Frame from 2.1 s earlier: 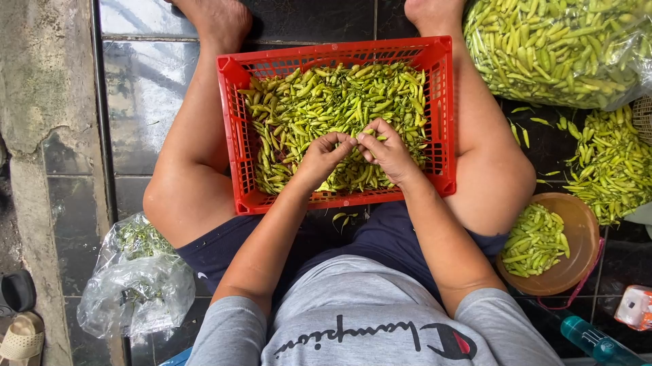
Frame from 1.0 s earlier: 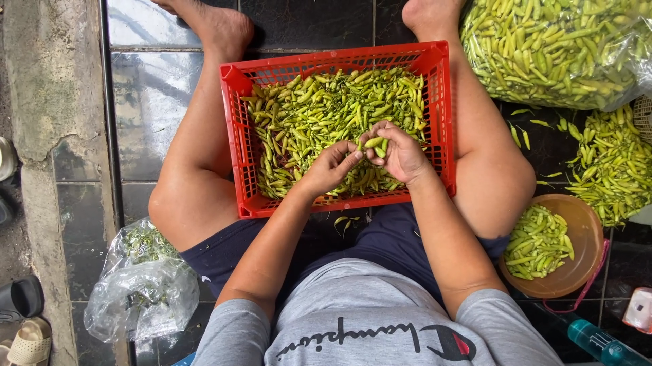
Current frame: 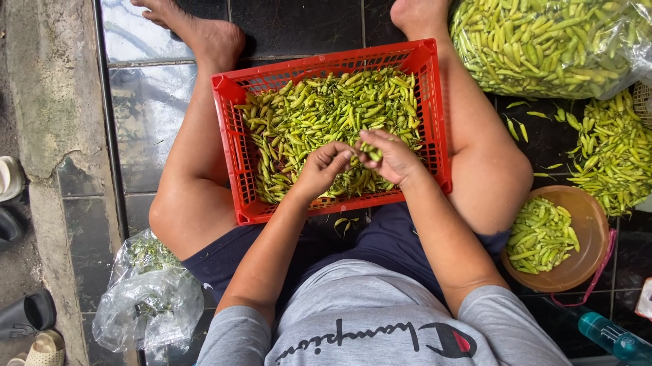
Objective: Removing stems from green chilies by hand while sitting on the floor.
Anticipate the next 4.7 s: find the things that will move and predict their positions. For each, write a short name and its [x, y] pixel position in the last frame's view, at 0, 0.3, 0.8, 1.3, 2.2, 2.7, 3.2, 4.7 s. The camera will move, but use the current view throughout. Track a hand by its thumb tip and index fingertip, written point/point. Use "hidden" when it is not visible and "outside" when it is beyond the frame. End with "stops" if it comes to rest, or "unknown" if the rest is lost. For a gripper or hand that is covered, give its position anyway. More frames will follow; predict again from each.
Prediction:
handful of green chilies: [372, 151] [378, 121] [371, 142] [370, 152] [370, 146] [371, 149] [376, 140] [386, 142]
bunch of chili stems: [335, 160] [326, 153] [330, 151] [337, 162] [326, 148] [329, 158] [327, 154] [318, 150]
left hand: [350, 153]/[355, 153] [328, 150]/[332, 144] [337, 140]/[343, 146] [353, 156]/[354, 165] [343, 142]/[342, 145] [342, 144]/[336, 147] [331, 147]/[334, 145] [319, 137]/[323, 136]
right hand: [362, 132]/[366, 138] [362, 116]/[362, 115] [354, 130]/[351, 132] [360, 134]/[360, 140] [349, 153]/[353, 148] [349, 157]/[352, 151] [364, 141]/[360, 135] [380, 120]/[385, 124]

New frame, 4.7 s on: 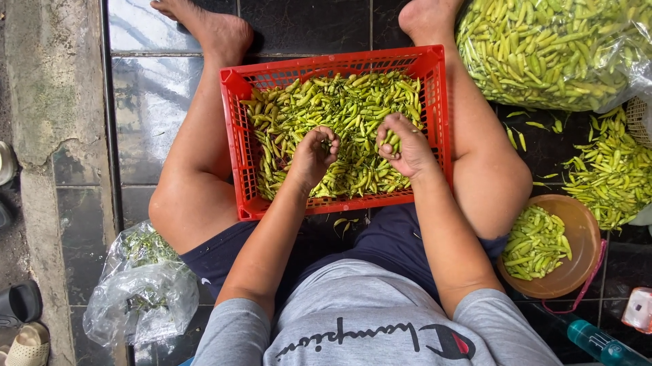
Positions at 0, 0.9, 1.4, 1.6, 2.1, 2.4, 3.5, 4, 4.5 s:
handful of green chilies: [392, 142] [364, 149] [369, 155] [376, 156] [383, 136] [370, 147] [368, 149] [375, 148] [394, 144]
left hand: [325, 134]/[330, 134] [344, 137]/[343, 143] [345, 137]/[344, 143] [341, 135]/[340, 141] [328, 136]/[331, 132] [337, 142]/[343, 144] [345, 136]/[344, 145] [341, 137]/[338, 145] [330, 139]/[332, 139]
right hand: [387, 121]/[392, 125] [355, 144]/[353, 137] [358, 134]/[357, 138] [368, 128]/[367, 137] [368, 133]/[366, 132] [355, 145]/[356, 137] [356, 149]/[353, 144] [354, 151]/[358, 145] [379, 132]/[394, 137]

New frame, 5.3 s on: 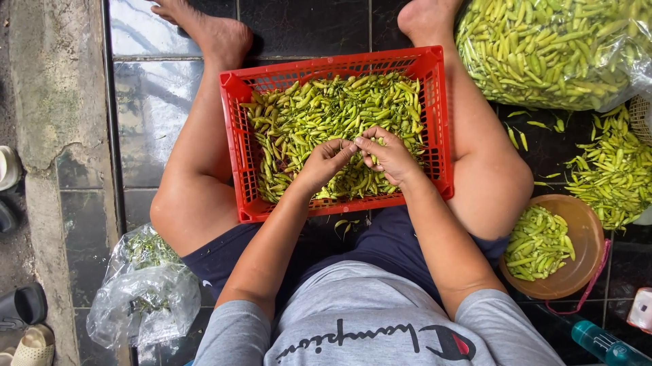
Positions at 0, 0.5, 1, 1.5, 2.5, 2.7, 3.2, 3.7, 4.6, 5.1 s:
handful of green chilies: [377, 148] [381, 149] [383, 137] [374, 148] [373, 144] [376, 146] [384, 145] [365, 154] [375, 146] [379, 138]
left hand: [353, 149]/[357, 151] [356, 157]/[357, 159] [335, 148]/[342, 146] [350, 144]/[356, 156] [338, 149]/[350, 150] [350, 148]/[357, 155] [337, 139]/[342, 148] [346, 156]/[344, 154] [355, 145]/[355, 146] [330, 143]/[335, 138]
right hand: [358, 138]/[362, 139] [374, 125]/[372, 133] [372, 134]/[367, 123] [362, 133]/[363, 135] [359, 148]/[366, 142] [358, 138]/[363, 139] [376, 124]/[381, 128] [355, 149]/[350, 143] [363, 133]/[360, 131] [369, 139]/[371, 132]

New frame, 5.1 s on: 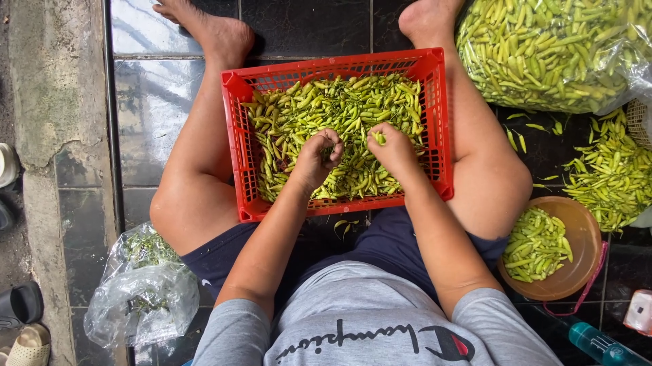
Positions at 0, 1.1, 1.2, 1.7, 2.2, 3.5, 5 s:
handful of green chilies: [380, 138] [387, 143] [395, 143] [371, 156] [379, 146] [545, 245] hidden
bunch of chili stems: [326, 153] [333, 151] [337, 152] [339, 157] [342, 152] [329, 148] [321, 142]
left hand: [331, 143]/[336, 138] [338, 139]/[341, 142] [340, 144]/[347, 146] [352, 162]/[345, 165] [362, 152]/[360, 151] [333, 142]/[340, 144] [322, 131]/[328, 129]
right hand: [370, 139]/[371, 133] [379, 131]/[378, 128] [391, 134]/[388, 129] [362, 154]/[352, 147] [364, 137]/[370, 136] [536, 242]/[538, 242] [350, 100]/[371, 91]

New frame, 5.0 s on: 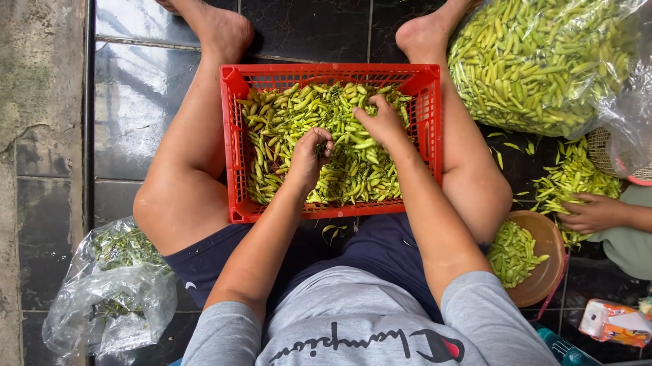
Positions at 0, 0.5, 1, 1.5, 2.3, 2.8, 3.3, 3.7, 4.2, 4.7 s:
bunch of chili stems: [321, 148] [314, 147] [323, 150] [329, 157] [333, 156] [331, 154] [334, 162] [320, 156] [325, 154] [325, 151]
left hand: [323, 138]/[329, 136] [313, 135]/[318, 132] [323, 142]/[330, 140] [338, 162]/[339, 156] [353, 152]/[354, 155] [343, 143]/[345, 149] [343, 150]/[346, 155] [324, 142]/[315, 148] [331, 144]/[334, 143] [340, 144]/[335, 153]
right hand: [350, 110]/[368, 102] [336, 181]/[338, 158] [354, 144]/[343, 138] [353, 159]/[355, 150] [359, 154]/[358, 148] [354, 151]/[353, 146] [354, 152]/[352, 149] [364, 136]/[362, 134] [339, 150]/[345, 141] [344, 159]/[348, 157]

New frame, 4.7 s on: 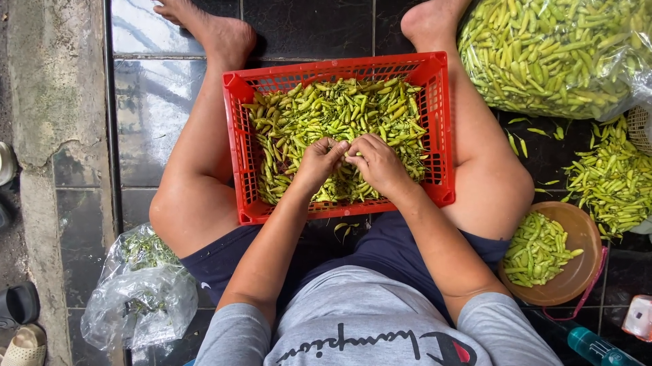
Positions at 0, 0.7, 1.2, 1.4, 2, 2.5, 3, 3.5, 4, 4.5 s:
handful of green chilies: [359, 153] [393, 140] [380, 144] [378, 145] [388, 141] [380, 152] [389, 151] [372, 158] [384, 144] [377, 149]
bunch of chili stems: [330, 150] [341, 172] [341, 168] [344, 168] [339, 169] [342, 169] [346, 168] [322, 153] [342, 166] [342, 166]
left hand: [345, 143]/[341, 152] [355, 175]/[350, 171] [356, 165]/[355, 165] [357, 165]/[359, 169] [348, 171]/[349, 172] [357, 164]/[354, 167] [361, 165]/[363, 165] [325, 141]/[329, 138] [351, 154]/[357, 159] [359, 162]/[356, 171]
right hand: [350, 159]/[353, 156] [393, 125]/[386, 122] [365, 142]/[365, 138] [365, 142]/[366, 138] [387, 123]/[384, 120] [367, 138]/[366, 136] [386, 124]/[379, 133] [358, 162]/[358, 152] [371, 140]/[371, 136] [364, 143]/[366, 143]

